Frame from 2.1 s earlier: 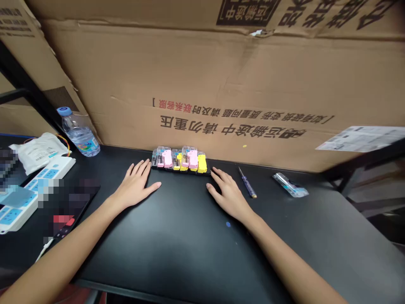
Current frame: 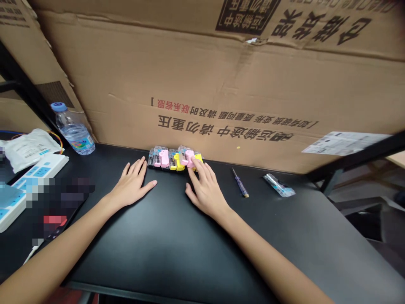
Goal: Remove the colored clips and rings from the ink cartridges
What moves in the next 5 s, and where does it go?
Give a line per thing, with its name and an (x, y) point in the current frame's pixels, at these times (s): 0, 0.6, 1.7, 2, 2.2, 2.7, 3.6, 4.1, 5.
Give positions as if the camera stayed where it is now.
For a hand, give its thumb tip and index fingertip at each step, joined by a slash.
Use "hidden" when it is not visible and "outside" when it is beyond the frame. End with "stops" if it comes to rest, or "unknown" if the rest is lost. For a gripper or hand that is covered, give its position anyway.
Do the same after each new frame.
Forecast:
clear ink cartridge with pink cap: (185, 155) (174, 206) (164, 197) (164, 201) (163, 202) (164, 203) stops
pink cartridge clip: (190, 157) (183, 208) (182, 201) (182, 204) (181, 208) (182, 209) (182, 210) (182, 207) (180, 205)
purple screwdriver: (240, 184) (240, 184) (236, 182) (223, 177) (214, 198) (207, 194) (224, 184) (212, 189) (207, 219)
left hand: (155, 181)/(148, 159) (175, 208)/(183, 201) (175, 206)/(175, 197) (177, 212)/(176, 200) (177, 215)/(177, 203) (177, 216)/(177, 203) (177, 216)/(178, 205) (177, 215)/(182, 198) (177, 212)/(181, 202)
right hand: (189, 183)/(184, 163) (191, 210)/(188, 210) (232, 182)/(232, 171) (221, 179)/(216, 168) (197, 196)/(195, 193) (195, 192)/(194, 196) (209, 181)/(210, 190) (199, 188)/(200, 199) (190, 214)/(181, 212)

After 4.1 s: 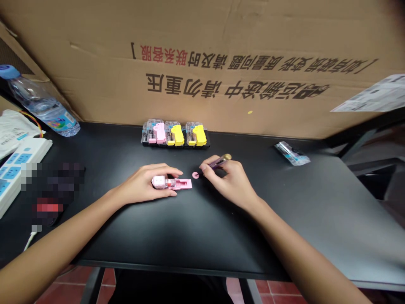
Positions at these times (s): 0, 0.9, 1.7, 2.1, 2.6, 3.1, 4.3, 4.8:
clear ink cartridge with pink cap: (163, 182) (161, 184) (157, 173) (156, 173) (156, 183) (167, 177) (173, 192) (162, 177)
pink cartridge clip: (183, 184) (179, 182) (174, 171) (173, 170) (176, 177) (180, 182) (189, 187) (199, 172)
purple screwdriver: (216, 163) (209, 195) (208, 180) (203, 185) (214, 175) (195, 187) (198, 197) (218, 179)
small pink ring: hidden hidden (171, 189) (180, 183) (193, 174) hidden (193, 174) (193, 174)
left hand: (176, 193)/(181, 176) (176, 191)/(180, 179) (171, 179)/(171, 168) (166, 174)/(168, 168) (159, 181)/(165, 176) (170, 187)/(172, 177) (171, 198)/(180, 187) (164, 182)/(168, 171)
right hand: (201, 164)/(202, 175) (190, 193)/(180, 191) (190, 180)/(186, 185) (189, 184)/(183, 187) (200, 173)/(196, 177) (192, 187)/(181, 183) (190, 187)/(185, 187) (206, 171)/(202, 173)

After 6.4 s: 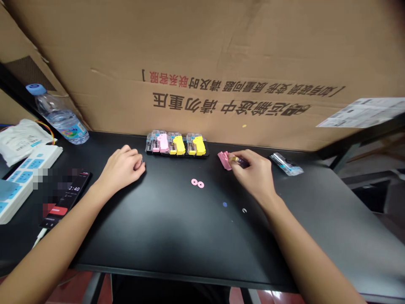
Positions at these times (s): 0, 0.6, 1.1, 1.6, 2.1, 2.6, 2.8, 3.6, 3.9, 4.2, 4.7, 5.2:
clear ink cartridge with pink cap: (144, 162) (127, 148) stops
clear ink cartridge with pink cap: (158, 141) (158, 141) (157, 139) (152, 149) (171, 178) (172, 180) (179, 187) (171, 184) (169, 183) (168, 187) stops
pink cartridge clip: (163, 143) (163, 143) (162, 140) (159, 147) (178, 175) (180, 177) (188, 186) (186, 191) (185, 191) (186, 193) (183, 195) (182, 194)
purple screwdriver: (239, 160) (235, 162) (229, 164) (221, 172) (206, 180) (214, 180) (207, 201) (203, 199) (203, 199) (214, 189) (217, 193) (217, 194)
left hand: (143, 163)/(133, 170) (153, 168)/(160, 156) (157, 166)/(161, 148) (148, 159)/(158, 158) (168, 177)/(173, 165) (167, 179)/(175, 169) (175, 190)/(184, 182) (171, 191)/(173, 181) (174, 197)/(177, 172) (178, 200)/(180, 186) (177, 202)/(181, 189) (177, 202)/(182, 189)
right hand: (233, 161)/(227, 159) (228, 159)/(223, 159) (223, 162)/(219, 163) (215, 168)/(211, 171) (199, 175)/(196, 176) (198, 176)/(195, 171) (186, 195)/(183, 177) (194, 196)/(196, 196) (191, 196)/(193, 195) (201, 181)/(194, 181) (191, 181)/(189, 192) (189, 184)/(188, 194)

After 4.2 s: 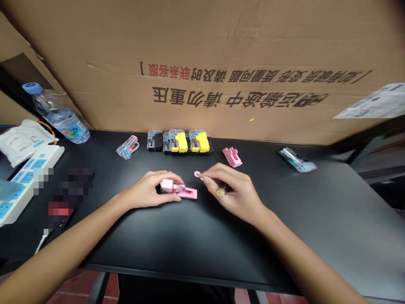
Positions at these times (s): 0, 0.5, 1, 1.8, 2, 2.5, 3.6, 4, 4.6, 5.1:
clear ink cartridge with pink cap: (170, 187) (169, 189) (169, 187) (168, 191) (169, 190) (169, 189) (167, 187) (158, 170) (157, 166) (177, 179)
pink cartridge clip: (189, 193) (186, 195) (185, 194) (186, 195) (189, 195) (189, 195) (186, 188) (179, 171) (176, 171) (187, 189)
purple screwdriver: (219, 188) (223, 193) (222, 194) (222, 187) (231, 186) (236, 177) (222, 197) (208, 206) (226, 187) (207, 203)
small pink ring: hidden hidden hidden (186, 186) (199, 183) (207, 186) (207, 186) (207, 186) (207, 186) hidden
small pink ring: hidden hidden hidden hidden hidden hidden (178, 197) (178, 197) (200, 182) hidden
left hand: (180, 199)/(183, 185) (180, 201)/(184, 188) (180, 201)/(185, 188) (180, 204)/(188, 183) (180, 203)/(188, 185) (181, 202)/(186, 189) (181, 202)/(184, 185) (175, 178)/(170, 168) (172, 175)/(162, 162) (180, 191)/(178, 179)
right hand: (205, 180)/(197, 180) (194, 181)/(192, 192) (192, 184)/(192, 194) (194, 174)/(188, 190) (202, 171)/(203, 177) (213, 166)/(209, 183) (196, 184)/(193, 201) (187, 200)/(181, 209) (205, 176)/(204, 189) (190, 193)/(186, 189)

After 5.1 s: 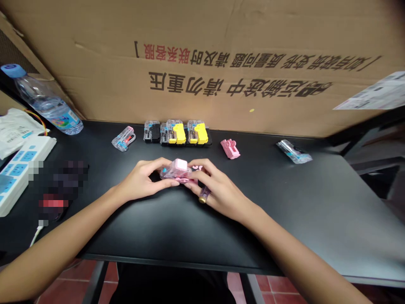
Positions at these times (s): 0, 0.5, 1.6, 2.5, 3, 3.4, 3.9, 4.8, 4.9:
clear ink cartridge with pink cap: (175, 170) (175, 163) (181, 183) (176, 169) (177, 172) (178, 178) (179, 176) (184, 183) (184, 184)
pink cartridge clip: (185, 180) (187, 181) (185, 197) (191, 181) (193, 177) (194, 170) (195, 171) (198, 170) (199, 170)
purple screwdriver: (205, 193) (214, 190) (206, 207) (205, 197) (207, 193) (209, 190) (209, 190) (217, 194) (217, 194)
left hand: (178, 182)/(176, 170) (176, 174)/(176, 167) (176, 191)/(176, 178) (176, 179)/(174, 170) (175, 180)/(174, 171) (173, 177)/(179, 171) stops
right hand: (188, 184)/(184, 181) (193, 178)/(189, 173) (191, 186)/(193, 198) (189, 184)/(181, 182) (190, 181)/(181, 180) (196, 178)/(184, 177) (195, 178)/(184, 178) (204, 178)/(187, 178) (205, 178)/(189, 177)

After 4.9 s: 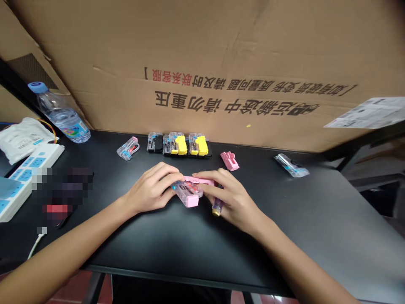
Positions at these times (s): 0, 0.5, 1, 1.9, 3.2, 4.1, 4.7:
clear ink cartridge with pink cap: (128, 148) (128, 148) (128, 148) (128, 148) hidden (120, 142) (116, 140)
clear ink cartridge with pink cap: (186, 194) (181, 181) (165, 162) (146, 167) (138, 158) (139, 153) (134, 142)
pink cartridge clip: (230, 160) (230, 160) (230, 160) (230, 160) (226, 161) (227, 156) (232, 151)
pink cartridge clip: (200, 181) (202, 179) (213, 163) (221, 165) (221, 164) (219, 154) (221, 149)
purple screwdriver: (218, 205) (216, 202) (227, 172) (243, 164) (248, 163) (234, 167) (231, 166)
left hand: (176, 184)/(185, 181) (180, 182)/(184, 176) (166, 169)/(162, 140) (149, 163)/(149, 152) (135, 156)/(142, 152) (134, 151)/(138, 145) (135, 153)/(137, 140)
right hand: (206, 189)/(191, 187) (205, 183)/(192, 183) (217, 167)/(211, 162) (232, 158)/(230, 156) (234, 159)/(235, 161) (222, 164)/(217, 160) (222, 161)/(216, 155)

